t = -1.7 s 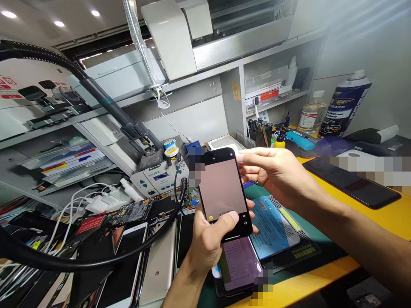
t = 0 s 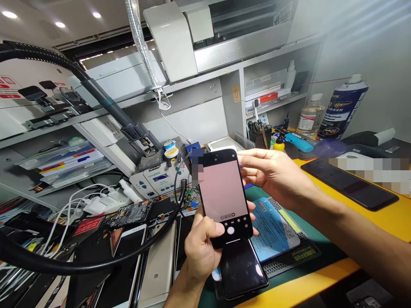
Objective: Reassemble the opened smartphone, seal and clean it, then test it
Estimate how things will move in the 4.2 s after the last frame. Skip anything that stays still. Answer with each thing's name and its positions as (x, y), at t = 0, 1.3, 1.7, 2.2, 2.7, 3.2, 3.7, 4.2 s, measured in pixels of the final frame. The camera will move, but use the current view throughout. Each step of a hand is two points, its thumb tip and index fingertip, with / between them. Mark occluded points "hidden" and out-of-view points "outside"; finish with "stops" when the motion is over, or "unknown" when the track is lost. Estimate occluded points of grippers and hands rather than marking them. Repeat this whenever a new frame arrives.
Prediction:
left hand: (225, 225)/(237, 206) (221, 226)/(242, 202) (220, 224)/(241, 202) (197, 191)/(240, 187) (197, 185)/(243, 184) (204, 192)/(237, 184) (204, 196)/(231, 182) (228, 212)/(239, 196)

